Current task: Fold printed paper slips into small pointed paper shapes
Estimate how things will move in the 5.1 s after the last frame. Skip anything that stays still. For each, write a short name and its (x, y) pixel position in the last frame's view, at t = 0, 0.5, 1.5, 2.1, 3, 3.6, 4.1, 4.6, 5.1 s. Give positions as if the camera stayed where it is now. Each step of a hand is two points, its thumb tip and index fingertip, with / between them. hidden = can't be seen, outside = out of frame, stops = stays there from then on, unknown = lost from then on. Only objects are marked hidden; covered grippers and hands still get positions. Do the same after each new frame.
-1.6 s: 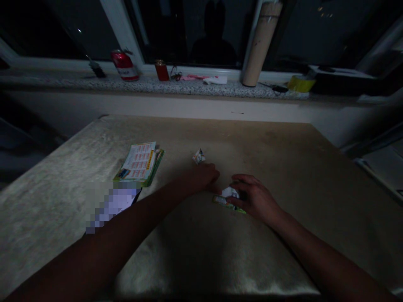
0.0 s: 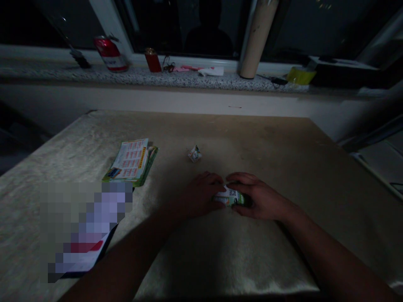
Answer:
left hand: (226, 209)/(227, 194) (224, 207)/(226, 194) (224, 199)/(224, 197) (223, 192)/(222, 192) (223, 193)/(217, 193) (216, 193)/(210, 194) (221, 194)/(218, 186) (230, 195)/(225, 188) (226, 194)/(224, 188)
right hand: (236, 210)/(224, 191) (235, 206)/(225, 191) (237, 198)/(234, 200) (237, 196)/(238, 198) (229, 194)/(237, 195) (242, 194)/(247, 196) (241, 195)/(246, 195) (239, 196)/(241, 195) (237, 195)/(239, 192)

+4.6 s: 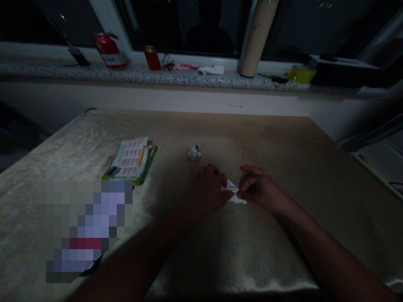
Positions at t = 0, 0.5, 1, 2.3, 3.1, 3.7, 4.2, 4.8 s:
white and green printed paper slip: (231, 192) (231, 192) (230, 191) (228, 189) (227, 187) (224, 191) (226, 187) (224, 186)
left hand: (231, 194)/(226, 187) (227, 192)/(224, 187) (226, 192)/(223, 187) (221, 196)/(219, 187) (218, 192)/(218, 192) (217, 195)/(216, 195) (217, 191)/(216, 192) (218, 192)/(216, 185)
right hand: (239, 195)/(241, 194) (237, 194)/(239, 191) (233, 193)/(237, 190) (229, 199)/(225, 180) (238, 194)/(236, 195) (230, 205)/(225, 199) (230, 202)/(219, 203) (230, 202)/(220, 204)

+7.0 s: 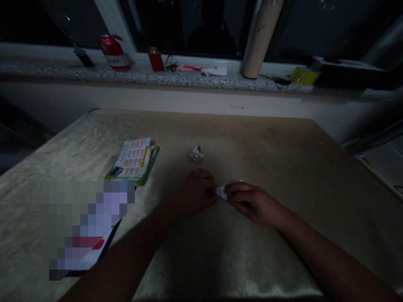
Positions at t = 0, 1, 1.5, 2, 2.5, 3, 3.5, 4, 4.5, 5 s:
white and green printed paper slip: (224, 190) (229, 191) (230, 191) (231, 190) (231, 189) (230, 188) (229, 189) (229, 196) (229, 198) (228, 200)
left hand: (217, 198)/(214, 195) (220, 191)/(217, 187) (221, 192)/(219, 182) (219, 193)/(219, 183) (221, 195)/(222, 183) (230, 188)/(229, 189) (230, 189)/(227, 190) (234, 193)/(226, 200) (236, 195)/(228, 201) (236, 194)/(229, 202)
right hand: (232, 205)/(226, 207) (234, 205)/(231, 192) (235, 203)/(232, 185) (236, 203)/(234, 181) (235, 202)/(236, 180) (241, 185)/(235, 175) (242, 191)/(238, 187) (239, 195)/(238, 193) (238, 197)/(241, 196) (238, 195)/(241, 207)

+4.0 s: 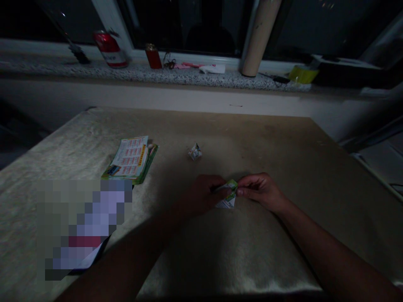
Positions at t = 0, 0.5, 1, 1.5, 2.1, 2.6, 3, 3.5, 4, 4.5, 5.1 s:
white and green printed paper slip: (227, 194) (227, 196) (226, 198) (227, 201) (223, 187) (227, 185) (232, 188) (227, 188) (226, 192) (225, 191) (223, 190)
left hand: (232, 191)/(224, 198) (234, 193)/(226, 199) (234, 192)/(227, 200) (238, 194)/(230, 200) (227, 178)/(224, 184) (222, 177)/(219, 179) (218, 190)/(225, 180) (216, 190)/(217, 190) (218, 195)/(221, 193) (213, 198)/(220, 198) (213, 198)/(212, 202)
right hand: (237, 193)/(235, 191) (236, 195)/(239, 195) (235, 193)/(239, 205) (236, 190)/(244, 205) (232, 190)/(237, 197) (238, 177)/(241, 168) (238, 178)/(241, 175) (236, 203)/(240, 188) (233, 208)/(235, 194) (235, 200)/(234, 202) (233, 200)/(232, 201)

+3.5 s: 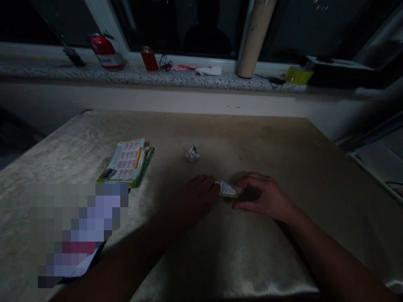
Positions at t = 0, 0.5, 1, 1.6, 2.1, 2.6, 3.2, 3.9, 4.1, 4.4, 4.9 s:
left hand: (214, 192)/(215, 192) (216, 197)/(219, 195) (212, 201)/(218, 200) (211, 200)/(210, 204) (212, 196)/(209, 199) (214, 196)/(210, 194) (215, 194)/(212, 196) (215, 191)/(209, 192) stops
right hand: (234, 205)/(238, 190) (231, 210)/(233, 195) (233, 202)/(232, 204) (231, 202)/(230, 203) (229, 195)/(229, 199) (229, 193)/(230, 197) (224, 195)/(221, 195) (224, 191)/(223, 195) stops

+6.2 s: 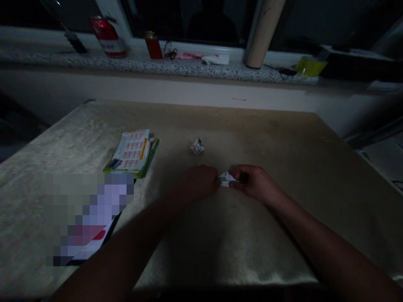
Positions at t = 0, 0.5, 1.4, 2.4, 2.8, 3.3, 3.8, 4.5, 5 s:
left hand: (219, 182)/(213, 182) (219, 182)/(214, 182) (219, 181)/(215, 181) (219, 182)/(218, 185) (223, 184)/(220, 185) (228, 184)/(224, 184) (229, 184)/(223, 184) (229, 185)/(224, 179) (230, 185)/(224, 180)
right hand: (231, 184)/(233, 181) (242, 185)/(239, 180) (236, 184)/(237, 185) (237, 189)/(236, 189) (238, 185)/(237, 188) (238, 184)/(238, 187) (239, 184)/(237, 186) (234, 185)/(237, 183) (240, 184)/(239, 183)

